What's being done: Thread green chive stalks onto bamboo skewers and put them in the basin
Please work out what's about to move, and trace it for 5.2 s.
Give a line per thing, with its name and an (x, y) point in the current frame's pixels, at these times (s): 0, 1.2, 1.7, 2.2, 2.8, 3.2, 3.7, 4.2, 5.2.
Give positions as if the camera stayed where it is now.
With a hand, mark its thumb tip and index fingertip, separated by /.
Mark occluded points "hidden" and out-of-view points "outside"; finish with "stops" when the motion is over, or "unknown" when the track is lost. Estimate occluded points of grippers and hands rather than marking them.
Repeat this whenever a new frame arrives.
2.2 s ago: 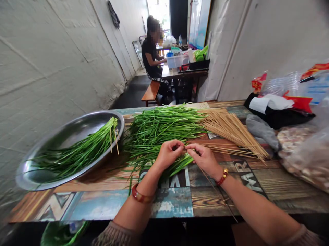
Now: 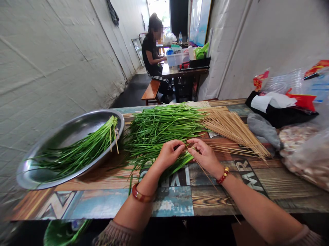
bamboo skewer: (213, 184) (212, 183) (213, 183) (211, 181) (212, 181) (212, 182) (211, 180) (214, 179) (209, 177)
left hand: (184, 146)/(186, 150) (175, 143)/(175, 143) (177, 141)/(179, 140) (181, 143)/(182, 146) (182, 144)/(186, 145) (182, 145)/(186, 145) (183, 145)/(186, 146) (185, 149)/(188, 152) (180, 144)/(182, 145)
right hand: (188, 150)/(187, 142) (188, 150)/(188, 149) (189, 150)/(186, 148) (190, 150)/(187, 147) (190, 150)/(186, 145) (190, 150)/(186, 145) (190, 149)/(190, 142) (190, 149)/(191, 144) (188, 150)/(188, 154)

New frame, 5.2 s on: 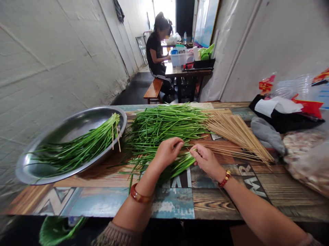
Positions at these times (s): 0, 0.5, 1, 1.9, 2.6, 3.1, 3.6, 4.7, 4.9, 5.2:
bamboo skewer: (212, 180) (210, 181) (212, 188) (212, 184) stops
green chive stalk: hidden hidden (169, 148) (172, 150) (173, 150) (173, 151) (173, 151) (174, 155) (174, 154) hidden
left hand: (183, 145)/(184, 146) (181, 148)/(182, 148) (179, 145)/(183, 141) (188, 147)/(189, 147) (189, 146)/(190, 147) (189, 146)/(190, 148) (189, 146)/(190, 149) stops
right hand: (191, 151)/(190, 155) (191, 154)/(190, 158) (192, 151)/(192, 155) (193, 149)/(190, 149) (194, 150)/(190, 148) (194, 150)/(190, 149) (194, 150)/(190, 148) (193, 150)/(193, 144) (192, 150)/(194, 145) (191, 151)/(191, 153)

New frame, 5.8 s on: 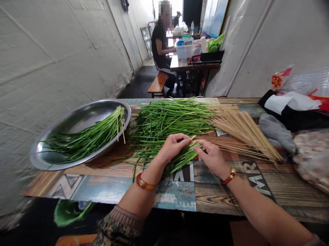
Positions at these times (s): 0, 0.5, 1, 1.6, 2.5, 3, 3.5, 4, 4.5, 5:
bamboo skewer: (216, 179) (217, 177) (217, 177) (218, 171) (207, 172) (208, 171) (208, 174) (208, 175) (213, 178) (213, 184)
left hand: (192, 141)/(192, 144) (192, 142)/(192, 146) (193, 145)/(191, 148) (191, 142)/(186, 144) (195, 147)/(188, 150) (195, 145)/(187, 153) (197, 148)/(187, 155) (191, 144)/(192, 147) (185, 147)/(186, 147) (186, 138)/(187, 139)
right hand: (194, 147)/(191, 145) (194, 147)/(192, 147) (193, 147)/(196, 141) (198, 144)/(195, 150) (193, 148)/(193, 156) (193, 145)/(191, 146) (194, 145)/(194, 149) (194, 144)/(193, 148) (194, 145)/(193, 149) (197, 144)/(196, 146)

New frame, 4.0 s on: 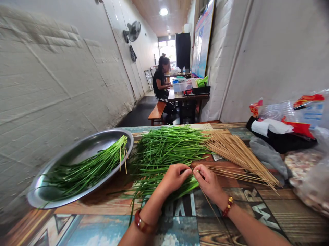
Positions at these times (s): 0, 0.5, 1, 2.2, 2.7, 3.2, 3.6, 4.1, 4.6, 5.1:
bamboo skewer: (211, 206) (217, 210) (217, 218) (217, 212) (218, 212) (218, 213) (217, 214) (217, 206) (221, 212) (221, 218)
left hand: (191, 171)/(193, 174) (186, 174)/(187, 174) (186, 164)/(187, 166) (190, 168)/(191, 170) (191, 169)/(191, 171) (191, 170)/(192, 172) (193, 172)/(195, 173) (191, 171)/(191, 175) (191, 172)/(192, 175) (189, 170)/(193, 170)
right hand: (194, 171)/(194, 175) (194, 172)/(194, 176) (197, 170)/(196, 173) (195, 172)/(192, 171) (195, 172)/(192, 171) (194, 172)/(193, 165) (195, 172)/(195, 170) (202, 167)/(196, 164) (193, 184)/(188, 176) (199, 171)/(197, 171)

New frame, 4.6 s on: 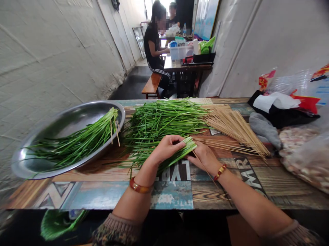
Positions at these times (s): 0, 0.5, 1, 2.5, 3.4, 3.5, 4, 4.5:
bamboo skewer: (212, 178) (211, 182) (215, 189) (212, 178) (212, 178) (211, 177) (214, 176) (214, 176)
right hand: (187, 155)/(183, 149) (194, 144)/(192, 145) (195, 139)/(191, 141) (191, 148)/(188, 147) (190, 148)/(189, 138) stops

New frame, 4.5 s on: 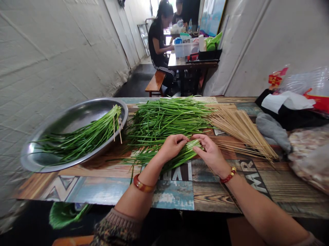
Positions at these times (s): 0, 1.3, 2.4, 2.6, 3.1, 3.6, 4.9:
bamboo skewer: (217, 178) (218, 177) (218, 178) (217, 178) (215, 178) (215, 178) (213, 161)
bunch of green chives: (177, 159) (177, 160) (178, 160) (178, 159) (178, 159) (178, 158) (174, 152)
left hand: (187, 141)/(191, 144) (186, 143)/(188, 144) (187, 141)/(189, 133) (188, 141)/(189, 132) (188, 142)/(191, 131) (188, 142)/(191, 131) (188, 135)/(185, 140)
right hand: (193, 147)/(193, 137) (193, 149)/(191, 143) (193, 145)/(192, 144) (194, 145)/(192, 144) (194, 144)/(193, 143) (195, 144)/(195, 141) (199, 141)/(194, 136)

